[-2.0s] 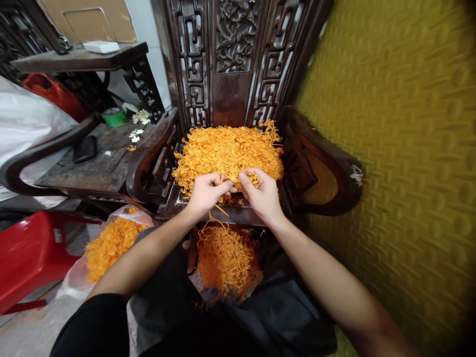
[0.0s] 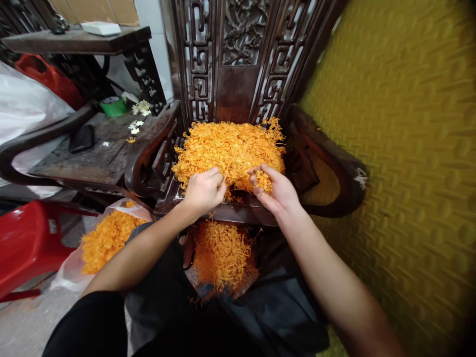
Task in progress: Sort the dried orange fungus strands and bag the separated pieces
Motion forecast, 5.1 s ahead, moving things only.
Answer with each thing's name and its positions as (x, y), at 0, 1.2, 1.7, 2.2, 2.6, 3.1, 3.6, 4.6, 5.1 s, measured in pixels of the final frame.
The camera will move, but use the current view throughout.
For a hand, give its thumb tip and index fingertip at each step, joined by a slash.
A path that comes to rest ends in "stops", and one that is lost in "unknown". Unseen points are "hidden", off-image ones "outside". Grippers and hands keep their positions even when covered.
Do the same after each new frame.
branched orange fungus sprig: (222, 190) (219, 198) (204, 199) (220, 202) (205, 204) (208, 208) (210, 202) (225, 187) (221, 192)
left hand: (223, 181)/(217, 192) (232, 188)/(214, 193) (224, 167)/(208, 178) (243, 180)/(228, 189) (226, 180)/(209, 189) (229, 184)/(207, 188) (231, 192)/(204, 193) (238, 204)/(229, 196) (227, 159)/(216, 168)
right hand: (257, 162)/(257, 169) (282, 138)/(283, 143) (263, 166)/(271, 170) (253, 159)/(246, 168) (269, 153)/(276, 158) (256, 155)/(258, 162) (249, 165)/(247, 175) (235, 182)/(233, 187) (272, 154)/(270, 157)

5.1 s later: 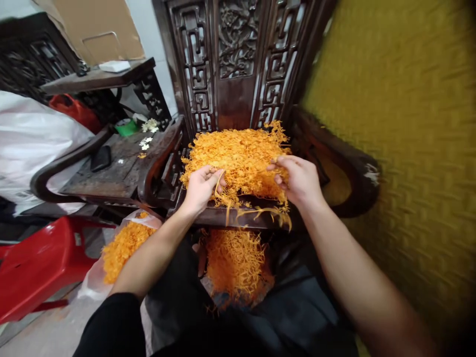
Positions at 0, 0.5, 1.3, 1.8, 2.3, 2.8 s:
branched orange fungus sprig: (227, 198) (241, 190) (215, 182) (236, 190) (230, 194) (239, 192)
left hand: (230, 167)/(221, 175) (239, 181)/(227, 189) (213, 174)/(211, 181) (233, 183)/(233, 182) (225, 185)/(227, 180) (225, 188)/(237, 179)
right hand: (275, 158)/(273, 160) (260, 157)/(261, 167) (285, 146)/(289, 156) (239, 177)/(240, 185) (264, 172)/(262, 176) (246, 176)/(239, 171)

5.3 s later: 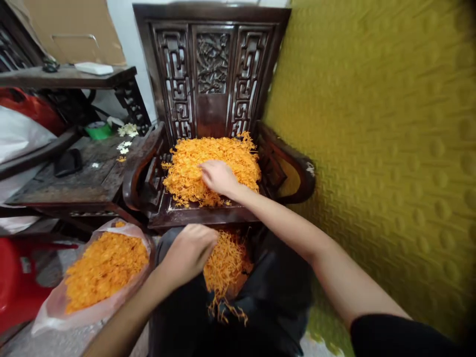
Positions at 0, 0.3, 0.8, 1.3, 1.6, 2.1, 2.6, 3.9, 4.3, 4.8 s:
bushy orange fungus sprig: hidden (231, 166) (265, 34) (208, 179) (208, 184) (214, 196) (215, 199) (211, 194) (198, 193) (209, 189)
left hand: (215, 241)/(221, 238) (231, 189)/(217, 171) (225, 193)/(219, 175) (213, 181)/(208, 172) (196, 179)/(195, 182) (220, 176)/(217, 177) (224, 178)/(218, 181) (221, 186)/(219, 186) (202, 171)/(200, 168) (214, 171)/(210, 163)
right hand: (199, 180)/(194, 174) (231, 168)/(229, 169) outside (210, 163)/(211, 160) (223, 182)/(221, 179) (216, 184)/(217, 178) (218, 186)/(214, 176) (222, 184)/(217, 188) (238, 167)/(234, 164) (217, 178)/(213, 174)

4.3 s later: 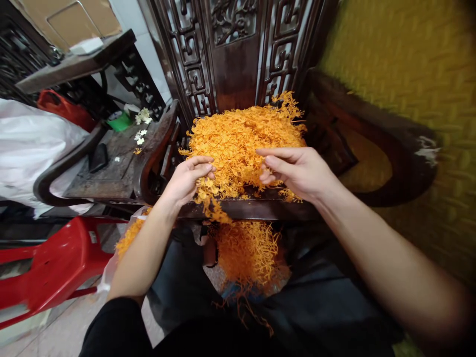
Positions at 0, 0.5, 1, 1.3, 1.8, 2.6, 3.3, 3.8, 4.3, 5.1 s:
bushy orange fungus sprig: (210, 194) (222, 191) (205, 184) (214, 196) (212, 185) (219, 198) (217, 195) (216, 191) (191, 185) (238, 191)
left hand: (214, 166)/(213, 161) (229, 166)/(223, 154) (209, 158)/(204, 164) (220, 158)/(218, 162) (208, 151)/(208, 155) (213, 151)/(216, 154) (206, 129)/(216, 130) (236, 169)/(225, 166) (196, 158)/(187, 161) (251, 189)/(247, 185)
right hand: (266, 161)/(260, 153) (233, 177)/(228, 170) (289, 138)/(284, 142) (223, 191)/(224, 189) (223, 188)/(217, 170) (220, 178)/(220, 179) (222, 171)/(224, 182) (236, 173)/(235, 175) (321, 118)/(306, 135) (263, 157)/(264, 167)

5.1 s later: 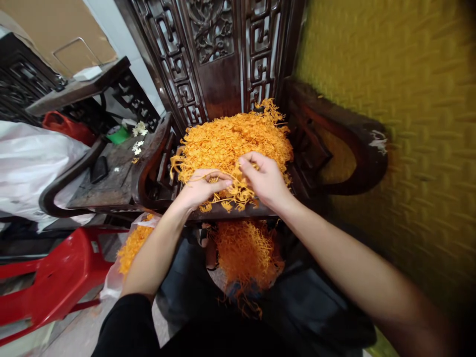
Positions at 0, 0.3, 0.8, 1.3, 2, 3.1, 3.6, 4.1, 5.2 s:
bushy orange fungus sprig: (223, 188) (210, 187) (218, 188) (223, 193) (223, 199) (211, 185) (178, 182) (203, 182) (176, 180)
left hand: (234, 186)/(231, 183) (225, 178)/(223, 174) (225, 189)/(224, 168) (236, 202)/(226, 160) (230, 189)/(225, 184) (227, 164)/(221, 173) (202, 159)/(196, 163) (218, 167)/(209, 168) (192, 162)/(182, 157)
right hand: (240, 157)/(244, 166) (283, 138)/(290, 142) (239, 169)/(236, 174) (220, 188)/(211, 185) (281, 118)/(281, 128) (219, 184)/(224, 160) (276, 128)/(281, 143) (231, 164)/(230, 158) (230, 157)/(237, 166)

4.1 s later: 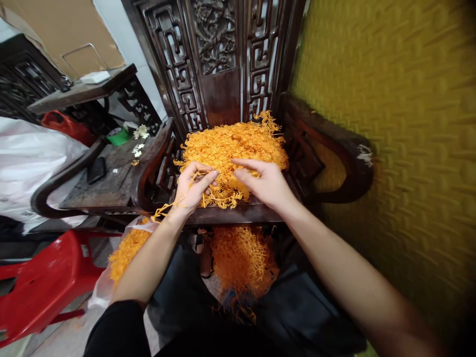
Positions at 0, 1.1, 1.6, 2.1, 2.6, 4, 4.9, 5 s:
bushy orange fungus sprig: (205, 185) (179, 183) (224, 186) (207, 196) (211, 194) (227, 176) (226, 170) (225, 168)
left hand: (220, 172)/(210, 173) (195, 165)/(185, 160) (219, 173)/(221, 165) (223, 174)/(218, 174) (229, 173)/(220, 177) (231, 171)/(226, 166) stops
right hand: (233, 169)/(231, 164) (231, 162)/(238, 172) (233, 168)/(238, 180) (267, 144)/(262, 144) (284, 130)/(270, 138) (235, 165)/(231, 165) (235, 159)/(240, 161) (240, 156)/(243, 158)

